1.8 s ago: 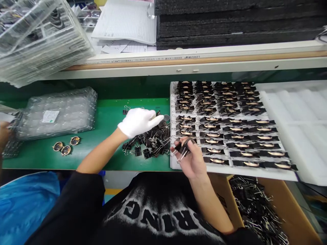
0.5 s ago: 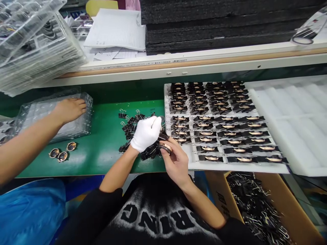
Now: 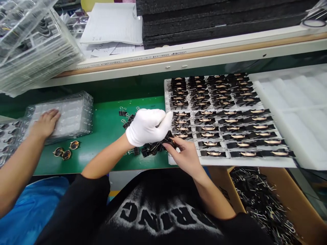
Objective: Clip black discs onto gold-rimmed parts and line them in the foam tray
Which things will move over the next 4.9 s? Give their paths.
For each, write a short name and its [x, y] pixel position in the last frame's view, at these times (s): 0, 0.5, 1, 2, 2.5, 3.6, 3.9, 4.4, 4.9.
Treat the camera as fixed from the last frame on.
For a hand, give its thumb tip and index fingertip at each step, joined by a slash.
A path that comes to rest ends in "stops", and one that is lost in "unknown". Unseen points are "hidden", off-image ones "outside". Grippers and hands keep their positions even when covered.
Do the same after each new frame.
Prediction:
gold-rimmed part with black disc: [172, 142] [172, 141] [167, 141] [111, 132] [103, 139] [120, 130] [114, 130] [135, 135] [176, 144]
black binder clip: hidden hidden [163, 149] [110, 138] [105, 144] [118, 137] [113, 137] [134, 139] [173, 145]
black binder clip: [168, 135] [170, 133] hidden hidden hidden hidden hidden [137, 133] [186, 142]
left hand: [170, 113]/[155, 128] [172, 110]/[176, 108] [118, 101]/[121, 95] [101, 139]/[109, 145] [95, 147]/[102, 155] [109, 141]/[116, 151] [103, 142]/[113, 147] [129, 140]/[124, 155] [164, 136]/[157, 148]
right hand: [164, 143]/[166, 149] [166, 140]/[173, 150] [162, 142]/[159, 143] [99, 131]/[103, 131] [98, 127]/[98, 122] [105, 119]/[106, 113] [92, 114]/[97, 113] [129, 152]/[119, 130] [178, 148]/[182, 150]

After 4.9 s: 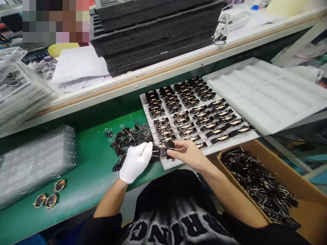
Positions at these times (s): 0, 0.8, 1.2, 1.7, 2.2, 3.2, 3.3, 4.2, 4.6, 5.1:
gold-rimmed part with black disc: [163, 150] [173, 157] [173, 148] stops
gold-rimmed part: [60, 185] [60, 185] [60, 185] [60, 185] [60, 185] [60, 185] [60, 185] [113, 159] [135, 160] [135, 173]
black disc: hidden hidden hidden hidden hidden hidden hidden [124, 161] [135, 159] [136, 172]
black binder clip: [161, 152] [165, 159] [167, 150] [167, 150] [166, 149] [166, 152] stops
black binder clip: [171, 146] [181, 155] [180, 145] [181, 145] [179, 146] stops
left hand: [150, 147]/[146, 160] [168, 162]/[163, 157] [170, 153]/[162, 150] [171, 152]/[164, 148] [166, 154]/[162, 147] [60, 184]/[49, 190] [55, 188]/[48, 192] [118, 161]/[108, 155] [142, 169]/[134, 153] [109, 134]/[103, 138]
right hand: [164, 153]/[168, 155] [183, 157]/[178, 149] [183, 148]/[183, 143] [184, 146]/[187, 141] [182, 148]/[181, 143] [142, 132]/[149, 128] [140, 130]/[148, 127] [123, 162]/[125, 155] [136, 161]/[135, 158] [135, 173]/[133, 170]

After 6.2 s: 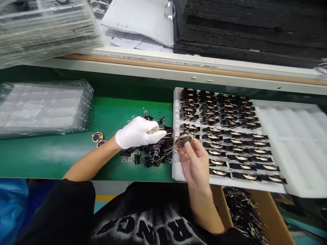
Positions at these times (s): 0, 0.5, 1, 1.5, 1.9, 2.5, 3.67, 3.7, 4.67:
gold-rimmed part: [184, 141] [179, 127] [190, 137] [171, 145] [173, 142] [170, 145] [178, 148] [180, 148] [198, 171]
black disc: [184, 142] [179, 128] [190, 139] [171, 146] [172, 143] [169, 146] [177, 149] [179, 150] [198, 172]
black binder clip: [169, 132] [171, 130] [184, 145] [167, 152] hidden hidden [182, 152] [184, 153] [207, 172]
black binder clip: hidden hidden hidden [148, 109] [170, 133] [169, 135] [170, 143] [171, 143] [189, 170]
left hand: [164, 132]/[150, 137] [165, 128]/[154, 140] [143, 107]/[139, 112] [148, 107]/[143, 111] [163, 134]/[156, 128] [163, 134]/[156, 133] [163, 140]/[163, 137] [163, 139]/[164, 136] [190, 174]/[187, 165]
right hand: [185, 142]/[185, 137] [180, 128]/[179, 128] [192, 134]/[188, 136] [171, 143]/[168, 140] [171, 141]/[170, 137] [167, 145]/[168, 140] [172, 149]/[173, 139] [175, 149]/[177, 137] [223, 183]/[230, 178]

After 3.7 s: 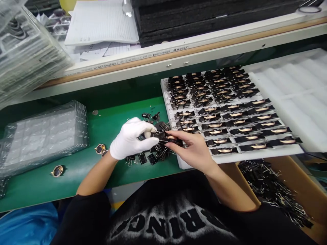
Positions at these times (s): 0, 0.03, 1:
gold-rimmed part: [172, 139] [173, 138] [201, 156]
black disc: [172, 141] [173, 141] [201, 157]
black binder clip: [179, 142] [180, 142] [210, 154]
black binder clip: [162, 137] [163, 136] [192, 157]
left hand: [155, 136]/[154, 133] [155, 135]/[155, 131] [193, 161]/[189, 153]
right hand: [167, 142]/[164, 132] [169, 141]/[166, 130] [229, 161]/[235, 154]

